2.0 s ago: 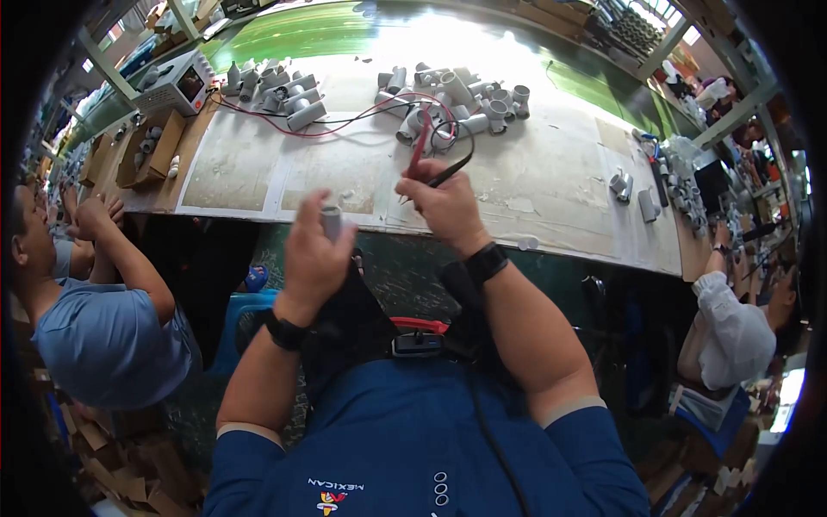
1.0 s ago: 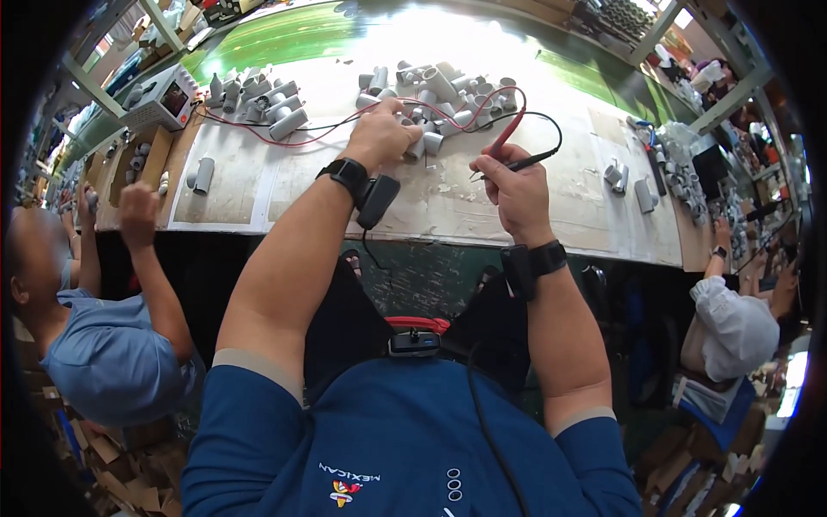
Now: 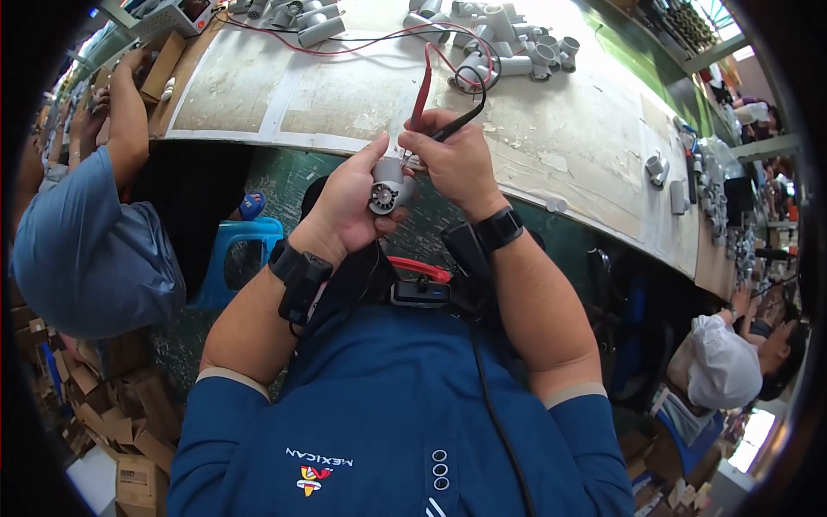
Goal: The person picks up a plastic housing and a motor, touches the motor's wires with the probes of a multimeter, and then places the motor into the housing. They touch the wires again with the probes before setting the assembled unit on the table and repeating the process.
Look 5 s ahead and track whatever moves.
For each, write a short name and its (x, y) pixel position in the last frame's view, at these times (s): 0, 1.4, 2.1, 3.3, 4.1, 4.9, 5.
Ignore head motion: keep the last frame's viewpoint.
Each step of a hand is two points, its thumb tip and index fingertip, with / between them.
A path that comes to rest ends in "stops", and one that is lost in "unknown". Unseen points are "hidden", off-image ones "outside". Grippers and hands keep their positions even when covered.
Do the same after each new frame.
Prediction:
red and black test probes: (426, 127) (430, 128) (430, 128) (534, 67) (570, 78) (473, 118) (472, 118)
grey plastic motor housing: (390, 187) (387, 180) (390, 180) (264, 65) (250, 76) stops
grey plastic motor housing: (473, 71) (473, 71) (473, 71) (473, 71) (489, 78) (410, 113) (408, 113)
left hand: (379, 135)/(411, 174) (379, 130)/(407, 162) (381, 132)/(406, 159) (289, 52)/(272, 62) (483, 98)/(467, 79) (423, 130)/(409, 117) (424, 129)/(409, 117)
right hand: (403, 138)/(406, 131) (406, 137)/(411, 132) (407, 138)/(411, 132) (507, 72)/(506, 69) (546, 72)/(546, 71) (445, 118)/(449, 116) (445, 117)/(449, 115)

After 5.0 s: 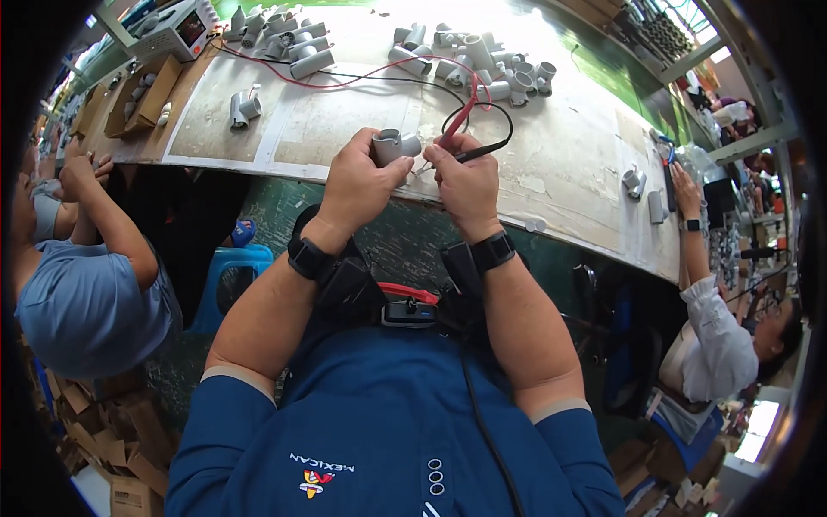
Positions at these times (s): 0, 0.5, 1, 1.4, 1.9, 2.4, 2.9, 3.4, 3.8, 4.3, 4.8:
red and black test probes: (454, 147) (451, 147) (450, 147) (451, 149) (451, 146) (451, 152) (514, 149) (501, 151) stops
grey plastic motor housing: (394, 146) (393, 147) (390, 145) (391, 147) (389, 141) (388, 146) (247, 100) (233, 103) stops
grey plastic motor housing: (410, 59) (410, 59) (410, 59) (410, 59) (410, 59) (410, 59) (410, 59) (410, 59) (421, 58) (405, 94) (381, 155)
left hand: (408, 160)/(394, 149) (408, 160)/(395, 150) (405, 157)/(392, 148) (406, 159)/(393, 150) (405, 155)/(392, 146) (406, 160)/(393, 150) (259, 91)/(250, 92) (403, 45)/(379, 43) (426, 74)/(409, 80) (408, 58)/(393, 50) (383, 169)/(372, 141)
right hand: (428, 147)/(432, 146) (427, 148)/(431, 147) (425, 149)/(431, 147) (426, 150)/(431, 148) (425, 148)/(430, 145) (427, 152)/(431, 150) (486, 144)/(487, 141) (479, 149)/(482, 145) (476, 151)/(479, 148) (475, 152)/(479, 149) (471, 147)/(473, 142)

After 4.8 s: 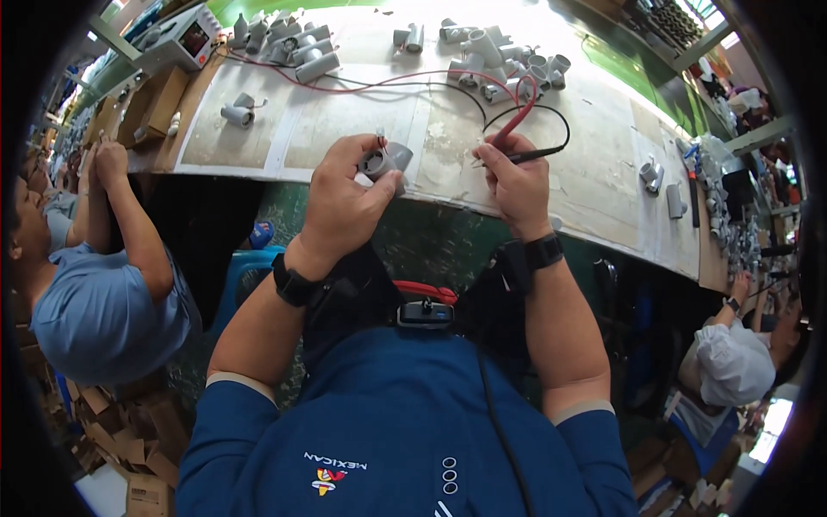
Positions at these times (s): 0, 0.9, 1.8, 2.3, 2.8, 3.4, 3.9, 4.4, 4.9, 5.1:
red and black test probes: (508, 149) (424, 156) (416, 159) (418, 160) (418, 160) (426, 161) (483, 146) (485, 154) (476, 153) (477, 154)
grey plastic motor housing: (386, 160) (372, 203) (372, 204) (375, 204) (377, 205) (385, 206) (339, 166) hidden hidden hidden
grey plastic motor housing: (410, 37) (410, 37) (410, 37) (410, 37) (410, 37) (410, 37) (410, 37) (410, 37) (401, 47) (395, 53)
left hand: (391, 173)/(378, 146) (362, 202)/(396, 193) (360, 199)/(396, 189) (363, 200)/(398, 189) (367, 203)/(400, 191) (372, 203)/(401, 196) (318, 147)/(328, 134) (373, 49)/(383, 30) (378, 54)/(399, 45) (392, 67)/(395, 55)
right hand: (481, 146)/(483, 141) (401, 161)/(406, 158) (393, 168)/(399, 163) (395, 168)/(402, 162) (396, 168)/(403, 163) (402, 172)/(408, 166) (456, 149)/(457, 146) (462, 155)/(465, 151) (455, 158)/(459, 152) (456, 159)/(460, 153)

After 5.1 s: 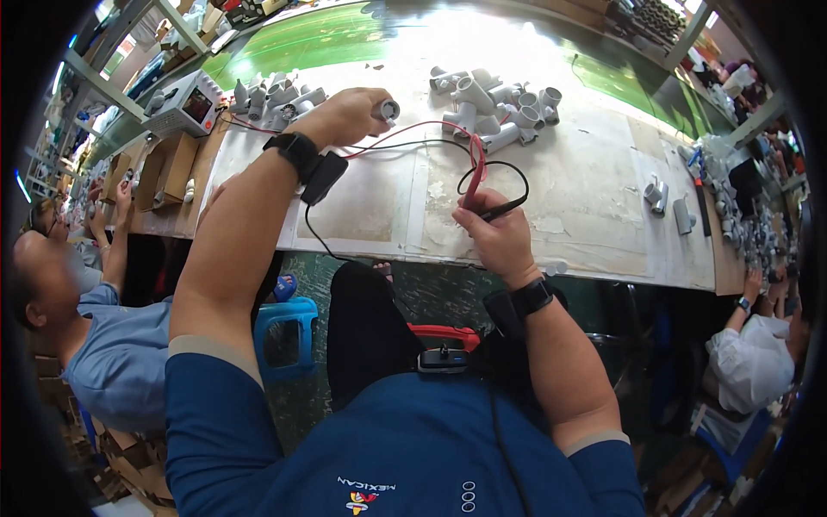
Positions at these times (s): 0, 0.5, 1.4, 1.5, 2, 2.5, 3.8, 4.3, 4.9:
red and black test probes: (476, 207) (471, 202) (419, 217) (419, 217) (418, 216) (418, 216) (422, 219) (495, 197) (526, 202)
grey plastic motor housing: (386, 111) (398, 279) (395, 275) (395, 275) (395, 275) (394, 275) (396, 275) (341, 211) (236, 188)
left hand: (386, 125)/(388, 111) (393, 241)/(427, 258) (395, 248)/(423, 258) (396, 248)/(423, 257) (395, 246)/(424, 256) (396, 245)/(425, 256) (397, 246)/(425, 260) (356, 202)/(351, 192) (375, 130)/(352, 113)
right hand: (456, 214)/(459, 207) (447, 206)/(448, 201) (399, 229)/(404, 223) (399, 230)/(403, 223) (399, 228)/(401, 221) (399, 227)/(402, 220) (402, 231)/(405, 226) (472, 197)/(473, 194) (502, 204)/(505, 200)

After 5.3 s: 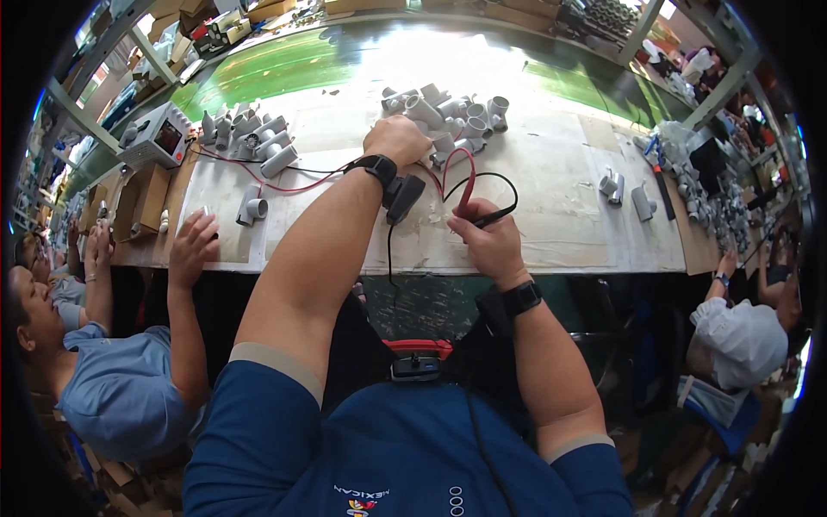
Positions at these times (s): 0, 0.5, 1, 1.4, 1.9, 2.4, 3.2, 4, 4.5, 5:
red and black test probes: (472, 213) (478, 216) (431, 215) (408, 222) (389, 226) (395, 223) stops
grey plastic motor housing: (389, 135) (355, 131) (376, 277) stops
left hand: (425, 141)/(403, 133) (368, 145)/(350, 133) (385, 293)/(379, 268) (385, 290)/(381, 267) (381, 294)/(380, 265) (383, 294)/(381, 261) stops
right hand: (452, 220)/(456, 215) (456, 220)/(459, 215) (410, 222)/(412, 217) (387, 232)/(390, 226) (371, 239)/(376, 233) (378, 235)/(382, 231) stops

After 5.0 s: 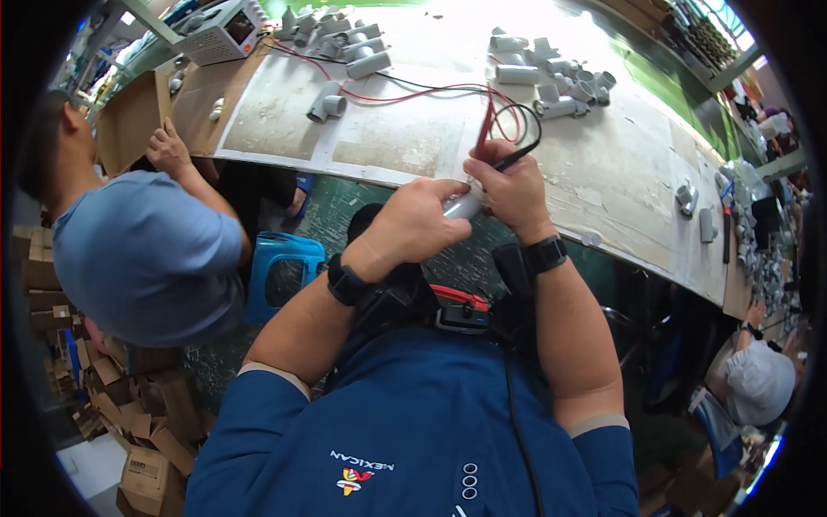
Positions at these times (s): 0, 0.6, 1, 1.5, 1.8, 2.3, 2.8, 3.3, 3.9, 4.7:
red and black test probes: (490, 156) (532, 158) (568, 169) (559, 168) (561, 169) (517, 155) (483, 150) (483, 152) (492, 155) (494, 153)
grey plastic motor housing: (463, 204) (349, 110) (321, 102) (291, 94) stops
grey plastic motor housing: (516, 74) (516, 74) (516, 74) (494, 59) (481, 51) (435, 160) stops
left hand: (462, 225)/(462, 189) (348, 122)/(342, 104) (337, 77)/(322, 61) (517, 80)/(515, 60) (480, 68)/(474, 51) (432, 163)/(429, 139) (428, 165)/(430, 144) (431, 166)/(431, 143) (439, 171)/(436, 145) (440, 164)/(438, 141)
right hand: (467, 163)/(471, 158) (512, 158)/(512, 151) (549, 165)/(549, 162) (539, 166)/(540, 160) (540, 166)/(542, 162) (493, 159)/(494, 154) (461, 151)/(464, 152) (459, 153)/(465, 154) (467, 157)/(470, 157) (469, 154)/(472, 154)

